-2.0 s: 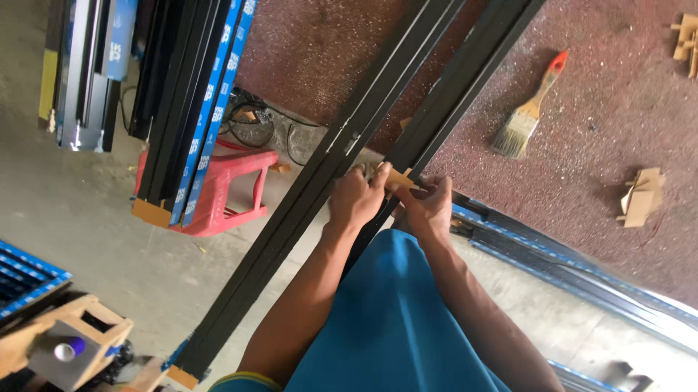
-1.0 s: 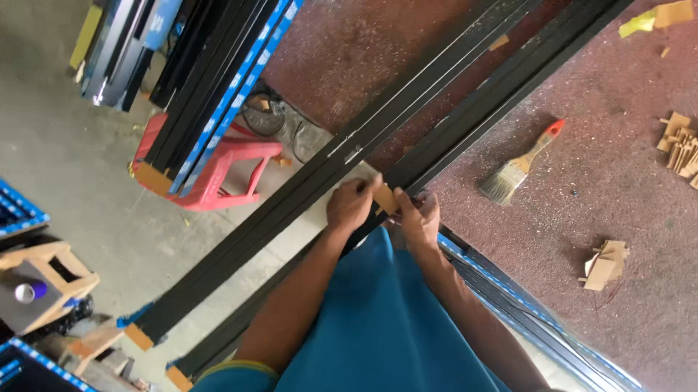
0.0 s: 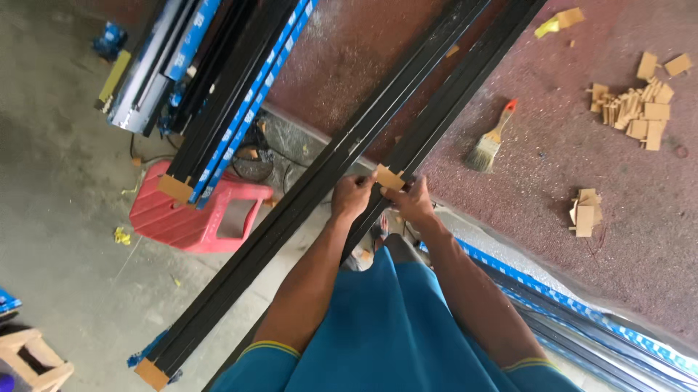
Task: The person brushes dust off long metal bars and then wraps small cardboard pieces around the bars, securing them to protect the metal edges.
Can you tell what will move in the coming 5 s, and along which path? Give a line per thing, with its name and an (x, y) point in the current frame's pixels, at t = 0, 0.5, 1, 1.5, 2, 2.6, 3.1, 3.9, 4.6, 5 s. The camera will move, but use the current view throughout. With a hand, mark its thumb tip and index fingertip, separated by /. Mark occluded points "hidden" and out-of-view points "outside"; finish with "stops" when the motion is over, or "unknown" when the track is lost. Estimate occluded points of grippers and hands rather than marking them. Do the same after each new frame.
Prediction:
notched cardboard piece: hidden hidden hidden hidden hidden hidden hidden (588, 205) (374, 205) (363, 150)
left hand: (373, 178)/(372, 191) (391, 184)/(375, 185) (387, 190)/(370, 177) (386, 195)/(367, 174) (394, 171)/(377, 190) (386, 177)/(376, 187) (370, 185)/(358, 188) (431, 190)/(423, 182) (379, 214)/(377, 213) (353, 158)/(328, 139)
right hand: (384, 193)/(409, 183) (388, 182)/(412, 183) (395, 191)/(412, 180) (401, 187)/(411, 178) (403, 186)/(415, 180) (403, 186)/(405, 187) (665, 146)/(659, 149) (600, 212)/(597, 209) (388, 205)/(390, 201) (379, 156)/(381, 157)

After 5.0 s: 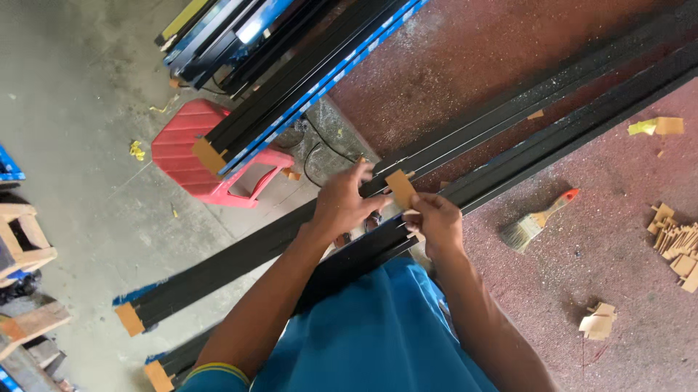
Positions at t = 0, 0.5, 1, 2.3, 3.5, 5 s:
notched cardboard piece: (401, 189) (395, 172) (396, 170) (395, 167) (393, 153) (401, 170)
left hand: (390, 203)/(372, 172) (400, 198)/(388, 147) (400, 195)/(386, 148) (398, 190)/(386, 148) (395, 168)/(386, 147) (397, 191)/(392, 157)
right hand: (415, 204)/(416, 202) (408, 185)/(410, 185) (409, 184)/(413, 185) (486, 224)/(496, 221) (478, 229)/(486, 223) (476, 230)/(490, 221)

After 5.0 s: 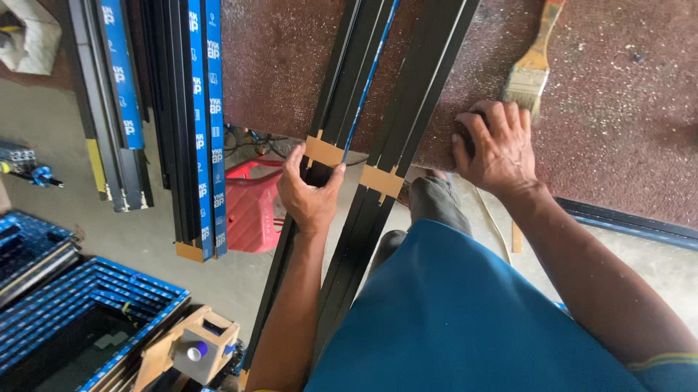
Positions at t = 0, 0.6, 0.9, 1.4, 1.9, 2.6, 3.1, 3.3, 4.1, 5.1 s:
notched cardboard piece: (324, 151) (324, 151) (321, 159) (387, 260) (363, 293) (390, 281) (396, 284) (394, 284) (376, 277) (393, 259)
tan backing paper: hidden hidden hidden hidden hidden hidden hidden (406, 280) (420, 260) hidden
left hand: (341, 171)/(300, 150) (342, 172)/(305, 152) (343, 178)/(303, 159) (415, 291)/(385, 262) (396, 322)/(366, 295) (398, 320)/(384, 280) (388, 311)/(395, 299) (375, 300)/(387, 298) (360, 286)/(369, 285) (379, 285)/(381, 287)
right hand: (457, 143)/(463, 124) (458, 145)/(464, 128) (461, 149)/(466, 132) (419, 273)/(415, 226) (396, 304)/(399, 267) (410, 279)/(423, 263) (412, 282)/(422, 267) (424, 281)/(428, 260) (428, 268)/(438, 242) (397, 270)/(413, 253)

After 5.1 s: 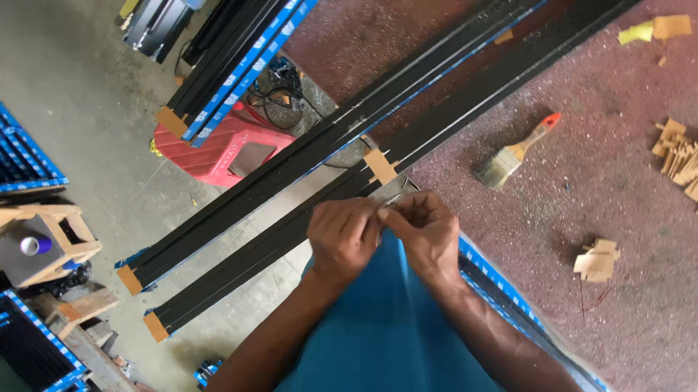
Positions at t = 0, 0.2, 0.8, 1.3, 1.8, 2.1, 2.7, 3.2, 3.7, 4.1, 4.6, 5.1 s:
notched cardboard piece: (390, 203) (384, 185) (347, 125) (349, 118) stops
left hand: (378, 210)/(376, 212) (382, 204)/(378, 202) (354, 150)/(320, 103) (357, 139)/(328, 99) (357, 131)/(328, 94) (358, 132)/(329, 95) (355, 125)/(327, 89) (347, 117)/(327, 93) (349, 118)/(327, 93) (352, 120)/(328, 96) (347, 116)/(331, 98) (355, 118)/(336, 95)
right hand: (381, 216)/(398, 212) (381, 201)/(397, 198) (369, 149)/(381, 143) (370, 134)/(382, 130) (370, 133)/(379, 127) (370, 132)/(379, 127) (370, 132)/(379, 128) (369, 130)/(379, 129) (371, 133)/(381, 132) (374, 136)/(385, 135) (372, 135)/(383, 133) (372, 131)/(384, 130)

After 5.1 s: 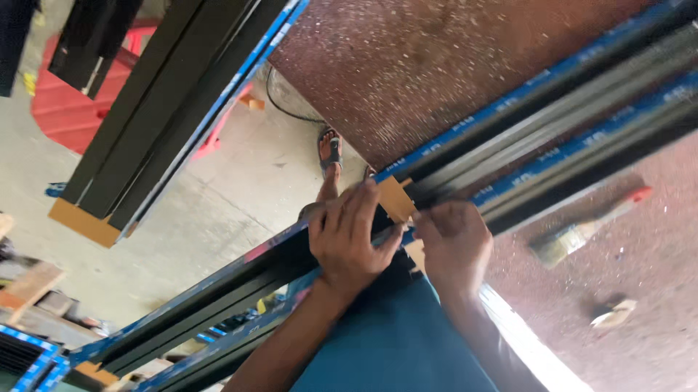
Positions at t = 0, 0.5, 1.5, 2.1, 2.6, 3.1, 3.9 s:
notched cardboard piece: (396, 199) (397, 194) (378, 174) (390, 192) (391, 197) (388, 186) (389, 191)
left hand: (405, 221)/(377, 189) (406, 231)/(380, 198) (403, 187)/(362, 168) (400, 179)/(367, 176) (364, 164)/(366, 179) (368, 167)/(368, 175) (392, 174)/(364, 175)
right hand: (420, 220)/(435, 215) (480, 239)/(488, 228) (500, 302)/(507, 302) (424, 239)/(453, 230) (393, 219)/(469, 204) (379, 212)/(451, 190) (394, 222)/(463, 191)

